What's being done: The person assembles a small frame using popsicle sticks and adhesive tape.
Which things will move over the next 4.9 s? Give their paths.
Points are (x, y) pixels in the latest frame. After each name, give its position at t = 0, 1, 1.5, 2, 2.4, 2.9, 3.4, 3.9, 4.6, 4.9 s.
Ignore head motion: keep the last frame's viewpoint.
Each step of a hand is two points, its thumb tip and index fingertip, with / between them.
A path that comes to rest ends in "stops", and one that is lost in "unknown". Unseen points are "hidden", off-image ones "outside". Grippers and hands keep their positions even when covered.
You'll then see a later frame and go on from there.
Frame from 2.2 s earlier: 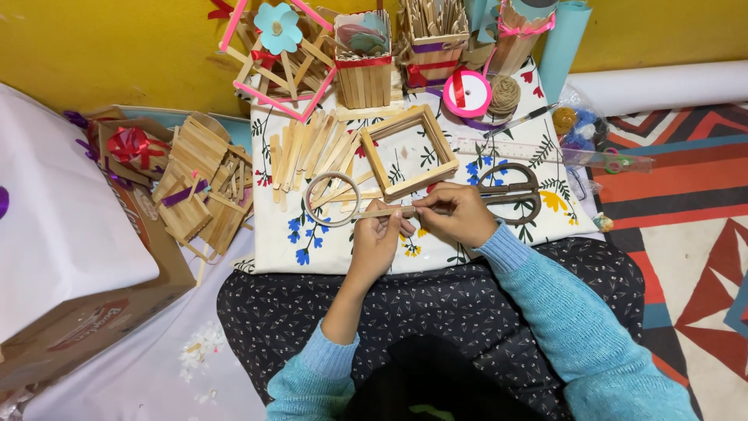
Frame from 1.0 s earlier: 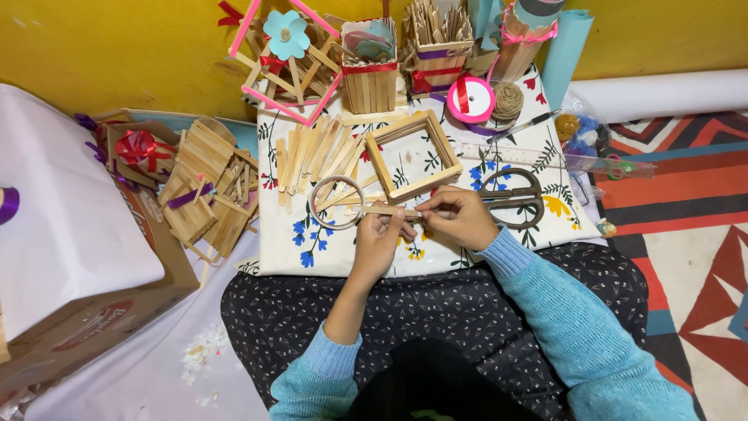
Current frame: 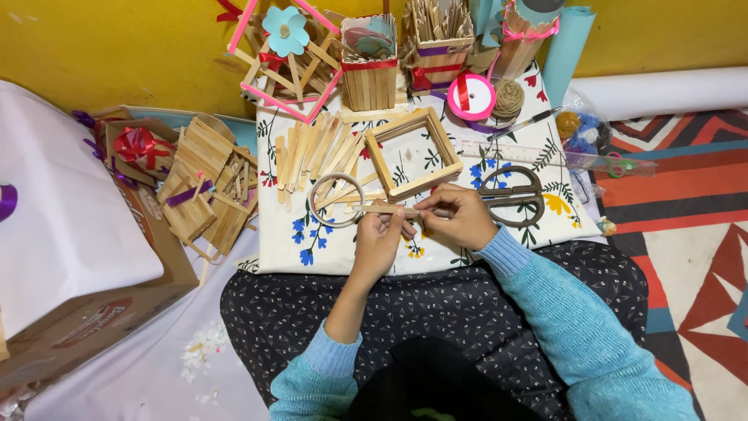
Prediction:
popsicle stick with tape: (390, 209) (385, 209) (379, 206) (408, 230) (409, 232) (412, 232) (411, 232) (412, 232) (411, 234) (407, 240)
left hand: (400, 211)/(405, 208) (392, 208)/(397, 210) (381, 204)/(391, 201) (419, 229)/(426, 224) (416, 226)/(413, 225) stops
right hand: (423, 215)/(420, 205) (421, 210)/(421, 195) (429, 197)/(433, 200) (428, 206)/(422, 197) (424, 219)/(420, 207) (424, 219)/(421, 208) (428, 217)/(422, 208) (426, 219)/(422, 207) (427, 218)/(418, 208) (421, 216)/(418, 202)

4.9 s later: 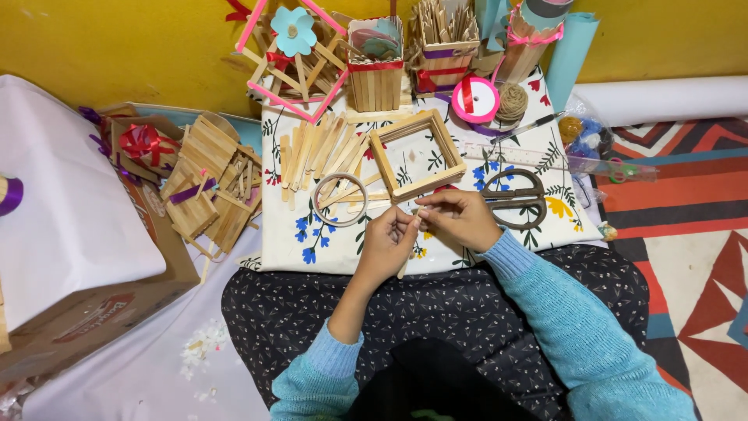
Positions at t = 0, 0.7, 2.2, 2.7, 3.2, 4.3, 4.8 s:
square popsicle stick frame: (417, 156) (417, 156) (417, 188) (407, 185) (405, 184) stops
popsicle stick with tape: (410, 240) (407, 218) (455, 173) (442, 183) (441, 183) (441, 185) hidden
left hand: (416, 224)/(417, 222) (393, 208)/(395, 208) (467, 225)/(450, 203) (449, 230)/(438, 209) (445, 221)/(437, 210) (444, 223)/(440, 209) (406, 240)/(408, 226)
right hand: (424, 216)/(421, 202) (422, 218)/(415, 206) (460, 179)/(459, 177) (446, 186)/(445, 183) (442, 186)/(444, 185) (441, 186)/(447, 190) (452, 185)/(454, 176)

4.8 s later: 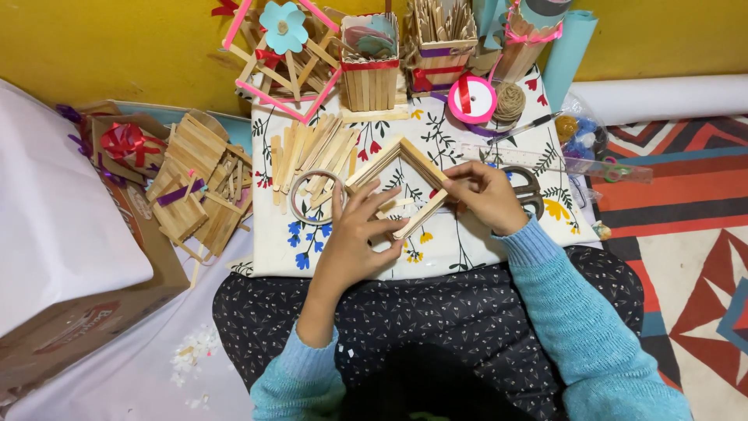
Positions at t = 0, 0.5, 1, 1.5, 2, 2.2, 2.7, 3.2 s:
square popsicle stick frame: (399, 188) (397, 189) (398, 188) (406, 159) (415, 159) (417, 159) (405, 154) (418, 138)
left hand: (404, 241)/(405, 227) (406, 237)/(401, 234) (407, 239)/(399, 228) (386, 206)/(364, 190) (393, 205)/(378, 180) (392, 205)/(375, 178) (390, 201)/(381, 182) (360, 203)/(360, 192)
right hand: (450, 184)/(451, 175) (447, 188)/(448, 184) (450, 187)/(450, 177) (454, 186)/(461, 143) (447, 192)/(455, 144) (447, 192)/(454, 147) (448, 181)/(449, 141) (454, 160)/(465, 151)

